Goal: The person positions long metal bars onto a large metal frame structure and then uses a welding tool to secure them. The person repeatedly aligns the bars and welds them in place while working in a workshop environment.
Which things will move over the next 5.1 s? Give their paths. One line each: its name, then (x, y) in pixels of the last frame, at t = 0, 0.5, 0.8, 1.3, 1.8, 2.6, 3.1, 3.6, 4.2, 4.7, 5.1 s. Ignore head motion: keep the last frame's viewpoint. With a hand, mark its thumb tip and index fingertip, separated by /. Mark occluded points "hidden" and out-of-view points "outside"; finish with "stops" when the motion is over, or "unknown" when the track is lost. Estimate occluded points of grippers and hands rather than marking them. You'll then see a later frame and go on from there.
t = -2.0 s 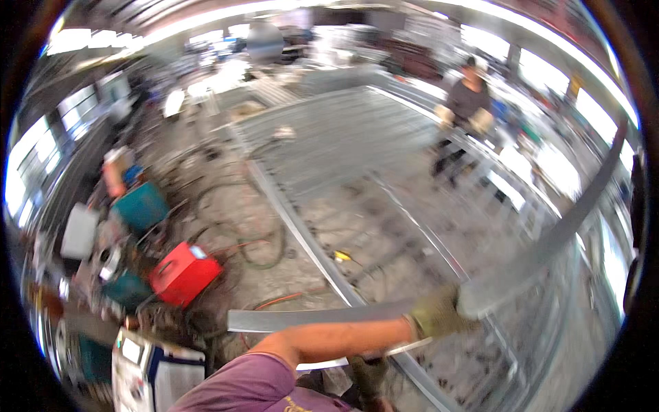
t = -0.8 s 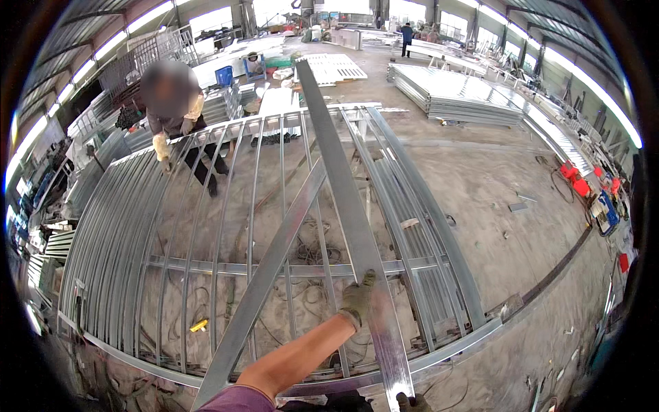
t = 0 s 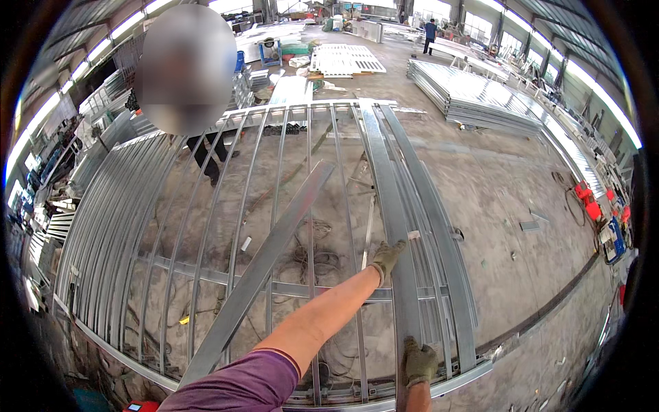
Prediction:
long flat galvanized steel bar: (396, 227) (411, 243) (396, 265) (406, 271) (416, 245) stops
long flat galvanized steel bar: (263, 263) (263, 263) (263, 263) (248, 263) (254, 252) (276, 242) (301, 215) (321, 243) (362, 248) (386, 263) (382, 269)
left hand: (402, 242)/(396, 246) (356, 303)/(356, 300) (274, 329)/(275, 324) (224, 349)/(204, 330) (215, 354)/(196, 341) (278, 295)/(255, 286) (296, 225)/(293, 233) (305, 329)/(305, 336) (350, 337)/(351, 340) (247, 375)/(250, 376) (224, 385)/(225, 384)
right hand: (409, 339)/(416, 352) (433, 324)/(435, 331) (419, 323)/(422, 325) (413, 344)/(414, 341) (379, 344)/(382, 343) (229, 389)/(235, 373) (271, 281)/(279, 267) (314, 271)/(312, 271) (361, 365)/(361, 372) (389, 359)/(410, 350) (385, 361)/(396, 354)

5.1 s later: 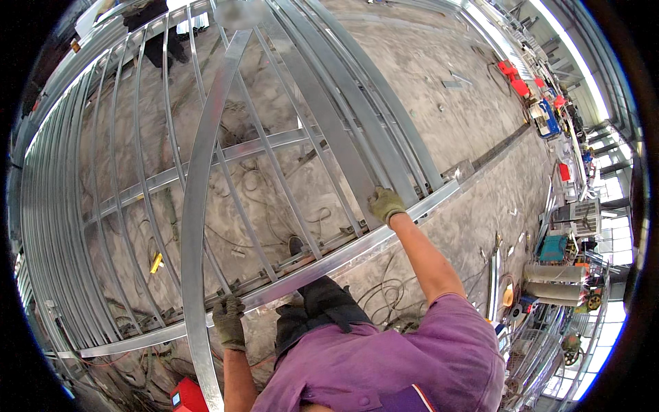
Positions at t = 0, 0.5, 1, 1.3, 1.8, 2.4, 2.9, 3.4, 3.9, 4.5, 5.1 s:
long flat galvanized steel bar: (329, 124) (322, 108) stops
long flat galvanized steel bar: (196, 185) (195, 192) (222, 160) (232, 136) (224, 120) (257, 109) (278, 108) (299, 130) (275, 147) (253, 107) (253, 107)
left hand: (234, 299)/(234, 297) (222, 301)/(187, 293) (249, 284)/(226, 286) (259, 249)/(234, 251) (245, 253)/(246, 275) (286, 198)/(287, 219) (301, 191)/(305, 200) (224, 296)/(224, 295) (242, 364)/(245, 364) (232, 360)/(235, 362) (134, 321)/(122, 329)
right hand: (371, 200)/(377, 193) (365, 203)/(367, 198) (251, 279)/(251, 272) (231, 215)/(235, 211) (223, 107)/(225, 108) (288, 175)/(286, 178) (327, 215)/(331, 210) (348, 197)/(350, 190) (335, 230)/(341, 219) (331, 220)/(336, 208) (223, 260)/(223, 250)

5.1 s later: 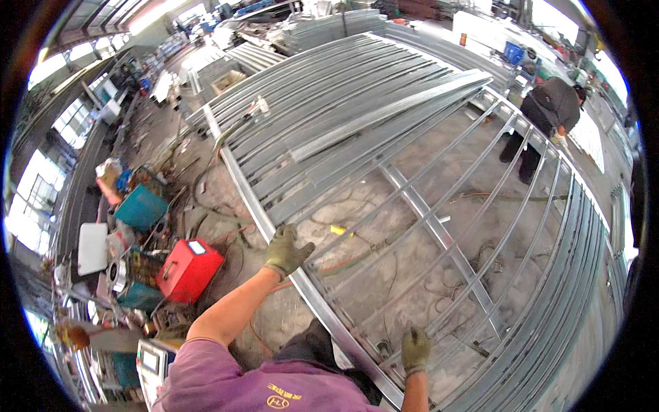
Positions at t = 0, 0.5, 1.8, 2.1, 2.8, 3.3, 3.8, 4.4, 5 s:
long flat galvanized steel bar: (396, 115) (387, 122) (467, 218) (489, 254) (504, 266) (515, 287) (509, 313) stops
left hand: (310, 247)/(290, 226) (327, 189)/(315, 169) (441, 255)/(434, 263) (444, 308)/(433, 311) (468, 300)/(457, 301) (488, 306)/(477, 309) (473, 322)/(470, 321) (432, 323)/(428, 324) (373, 291)/(369, 292)
right hand: (407, 333)/(412, 328) (368, 341)/(372, 343) (398, 332)/(394, 342) (384, 378)/(378, 388) (403, 366)/(402, 369) (428, 369)/(422, 377) (441, 383)/(434, 384) (448, 376)/(442, 379) (431, 378)/(440, 379)

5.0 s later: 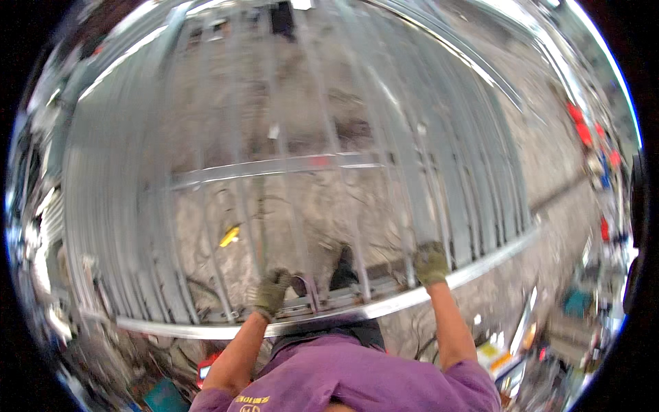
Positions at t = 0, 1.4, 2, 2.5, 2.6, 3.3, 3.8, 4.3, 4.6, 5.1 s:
long flat galvanized steel bar: (407, 160) hidden (318, 153) (318, 153) (318, 153) (318, 153) (318, 153) hidden hidden hidden
long flat galvanized steel bar: (134, 138) (134, 138) (128, 173) (148, 164) (158, 158) (205, 165) (193, 175) (196, 193) (189, 203) (192, 207)
left hand: (289, 275)/(290, 275) (148, 293)/(156, 293) (142, 258)/(145, 264) (165, 268)/(169, 275) (182, 273)/(188, 280) (216, 231)/(223, 240) (208, 247)/(209, 243) (193, 268)/(198, 272) (195, 284)/(198, 286) (215, 281)/(208, 277)
right hand: (415, 255)/(422, 245) (286, 331)/(288, 327) (290, 314)/(299, 314) (219, 273)/(221, 275) (200, 253)/(202, 255) (234, 293)/(247, 293) (223, 296)/(235, 296) (229, 288)/(236, 287) (227, 287)/(236, 285) (253, 291)/(257, 290)

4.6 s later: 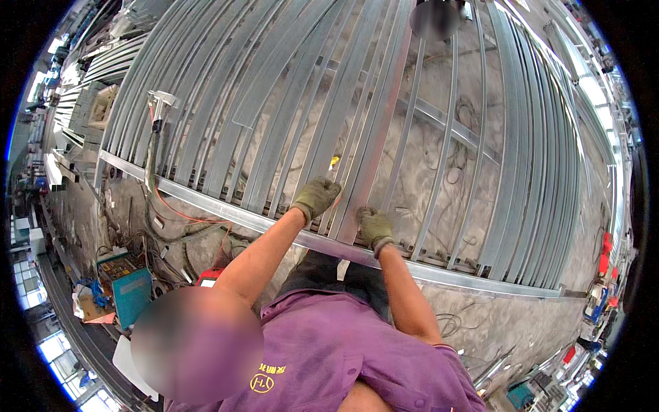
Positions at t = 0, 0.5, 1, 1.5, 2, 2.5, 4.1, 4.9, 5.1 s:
long flat galvanized steel bar: (379, 108) (382, 114) (391, 86) stops
long flat galvanized steel bar: (276, 46) (276, 46) (276, 46) (296, 17) (374, 44) (400, 75) (411, 144) (590, 150) (590, 150)
left hand: (340, 186)/(331, 190) (367, 194)/(349, 186) (356, 180)/(336, 164) (261, 123)/(238, 113) (352, 184)/(321, 173) (380, 115)/(378, 123) (397, 168)/(382, 167) unknown
right hand: (363, 207)/(367, 208) (398, 223)/(396, 224) (391, 234)/(390, 234) (396, 242)/(395, 240) (360, 161)/(350, 166) (383, 197)/(388, 201) (433, 268)/(434, 266) (428, 268)/(428, 268) (429, 262)/(428, 262)

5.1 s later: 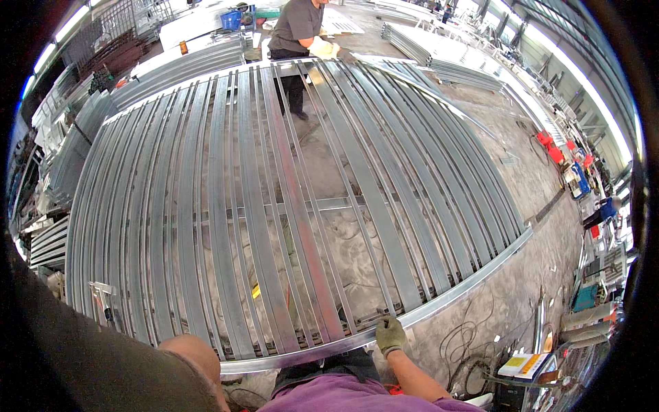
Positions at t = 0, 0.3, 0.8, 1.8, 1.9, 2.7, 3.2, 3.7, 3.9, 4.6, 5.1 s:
right hand: (381, 322)/(381, 321) (384, 321)/(386, 319) (462, 280)/(468, 270) (351, 280)/(370, 263) (349, 279)/(368, 261) (354, 283)/(368, 268) (362, 276)/(372, 261) (306, 302)/(302, 291) (297, 323)/(291, 312) (290, 338)/(287, 320) (297, 341)/(294, 323)

